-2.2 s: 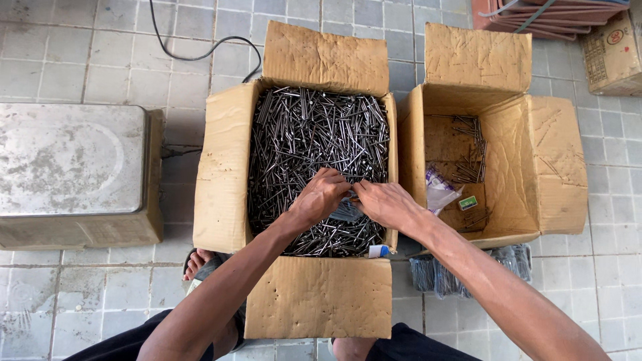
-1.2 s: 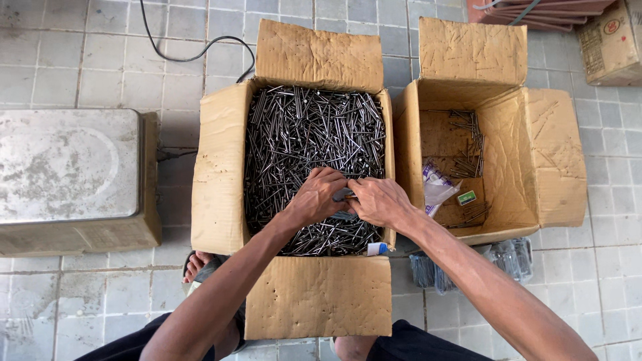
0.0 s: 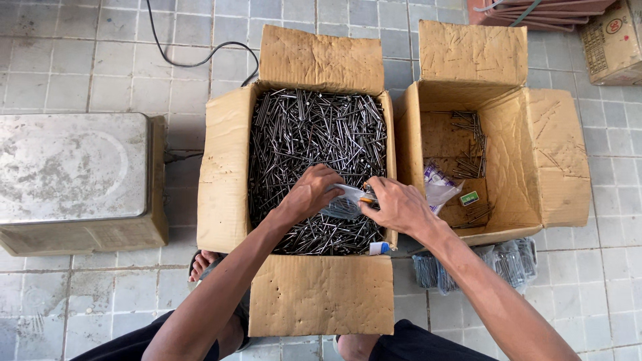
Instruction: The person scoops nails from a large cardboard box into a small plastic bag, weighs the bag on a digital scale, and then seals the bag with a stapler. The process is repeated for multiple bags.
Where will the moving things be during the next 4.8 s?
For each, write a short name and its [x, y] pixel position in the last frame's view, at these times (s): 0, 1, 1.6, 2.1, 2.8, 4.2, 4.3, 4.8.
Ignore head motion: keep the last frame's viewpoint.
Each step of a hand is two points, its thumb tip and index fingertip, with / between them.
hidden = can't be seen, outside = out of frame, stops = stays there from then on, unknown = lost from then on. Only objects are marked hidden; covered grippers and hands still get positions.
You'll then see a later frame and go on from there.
clear plastic bag filled with nails: [344, 204] [334, 207] [334, 207] [337, 207] [335, 208] [325, 203] stops
left hand: [343, 192]/[343, 186] [337, 190]/[335, 189] [337, 190]/[335, 191] [348, 208]/[343, 190] [338, 204]/[341, 186] [321, 195]/[332, 175] [335, 218]/[335, 177] [336, 203]/[332, 189]
right hand: [359, 202]/[370, 189] [336, 199]/[346, 188] [340, 198]/[347, 188] [340, 197]/[350, 190] [342, 200]/[348, 193] [328, 194]/[336, 185] stops

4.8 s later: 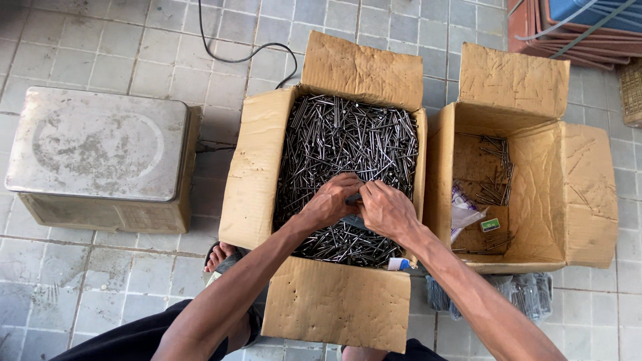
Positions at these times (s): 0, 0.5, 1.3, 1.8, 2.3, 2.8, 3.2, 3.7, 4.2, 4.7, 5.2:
clear plastic bag filled with nails: [354, 214] [367, 215] [378, 219] [475, 231] [540, 312] [525, 324] [524, 308] [537, 312] [532, 304] stops
small stapler with orange tips: hidden [401, 191] hidden hidden [394, 217] stops
left hand: [363, 213]/[360, 198] [367, 206]/[368, 195] [365, 210]/[384, 213] [508, 208]/[518, 225] [580, 334]/[580, 290] [532, 332]/[538, 300] [518, 308]/[529, 288] [504, 313]/[524, 299] [318, 241]/[333, 234] [409, 262]/[415, 258] [468, 229]/[468, 210]
right hand: [360, 204]/[365, 197] [393, 192]/[400, 189] [376, 221]/[373, 205] [455, 265]/[460, 209] [506, 320]/[519, 301] [525, 329]/[530, 324] [517, 305]/[546, 328] [528, 313]/[571, 331] [439, 272]/[439, 269] [466, 250]/[466, 249] [487, 233]/[501, 202]

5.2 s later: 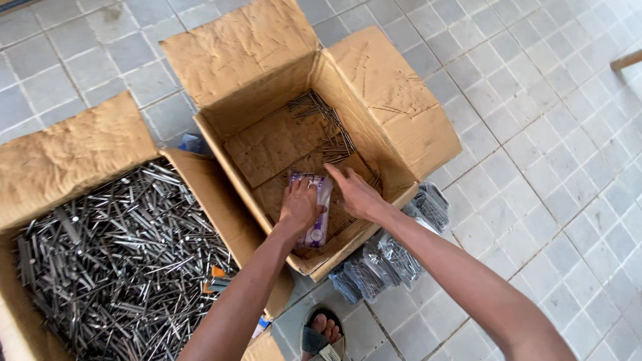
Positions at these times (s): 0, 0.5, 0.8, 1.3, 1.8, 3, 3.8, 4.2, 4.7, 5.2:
purple and white pack of plastic bags: [312, 208] [312, 207] [318, 204] [321, 204] [316, 202] [314, 194] [311, 208] [301, 226] stops
empty clear plastic bag: hidden hidden [314, 207] [332, 233] [338, 219] [337, 214] [348, 185] [345, 189] [214, 250] [119, 329]
left hand: [325, 211]/[314, 192] [307, 209]/[304, 211] [302, 223]/[306, 201] [314, 241]/[334, 220] [321, 229]/[337, 211] [326, 223]/[321, 193] [329, 199]/[324, 180] [341, 203]/[326, 200] [134, 293]/[131, 294] outside
right hand: [338, 207]/[328, 169] [333, 204]/[329, 202] [332, 197]/[318, 182] [346, 244]/[332, 241] [362, 233]/[355, 234] [348, 233]/[355, 241] [376, 175]/[375, 184] [394, 154]/[388, 159] [302, 204]/[311, 181] [120, 349]/outside

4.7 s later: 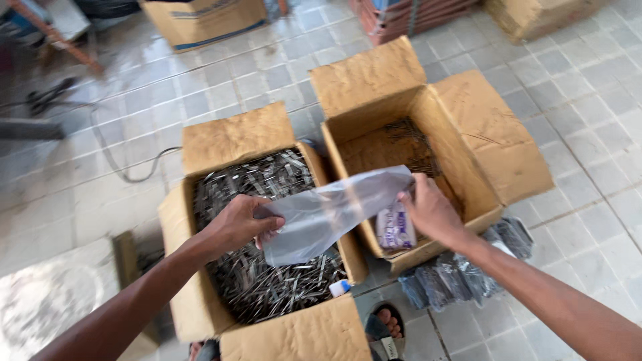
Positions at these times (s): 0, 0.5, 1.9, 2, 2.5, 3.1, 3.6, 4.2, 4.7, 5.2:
empty clear plastic bag: [331, 213] [255, 254] [239, 269] [241, 265] [249, 290] [247, 290] [252, 287] [270, 255] [269, 276] [221, 270]
left hand: [282, 224]/[279, 225] [211, 276]/[215, 273] [252, 231]/[261, 240] [256, 238]/[262, 240] [274, 254]/[272, 255] [262, 252]/[269, 252] [266, 260]/[274, 254] [242, 244]/[249, 242] [245, 238]/[251, 238] [267, 245]/[247, 235]
right hand: [399, 197]/[408, 181] [256, 266]/[268, 300] [267, 264]/[262, 230] [261, 244]/[264, 229] [278, 241]/[276, 240] [279, 247]/[280, 241] [276, 251]/[275, 249] [311, 243]/[307, 237] [297, 239]/[285, 239] [284, 237]/[282, 235]

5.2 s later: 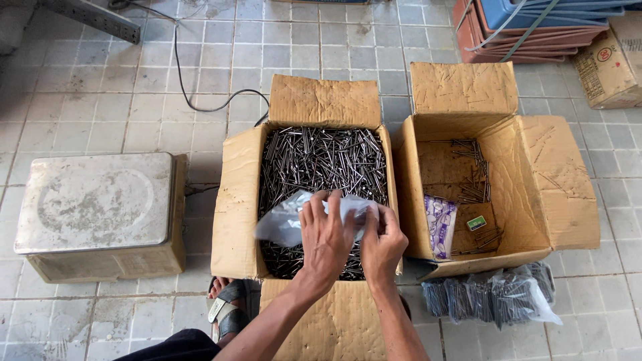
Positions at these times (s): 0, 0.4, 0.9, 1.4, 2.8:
empty clear plastic bag: [304, 219] [311, 222] [329, 226] [326, 231] [340, 198]
left hand: [354, 210]/[341, 195] [315, 212]/[314, 213] [337, 225]/[333, 217] [320, 221]/[317, 211] [312, 209]/[311, 178]
right hand: [372, 208]/[369, 206] [354, 232]/[353, 227] [369, 230]/[365, 220] [354, 232]/[351, 224] [369, 208]/[360, 191]

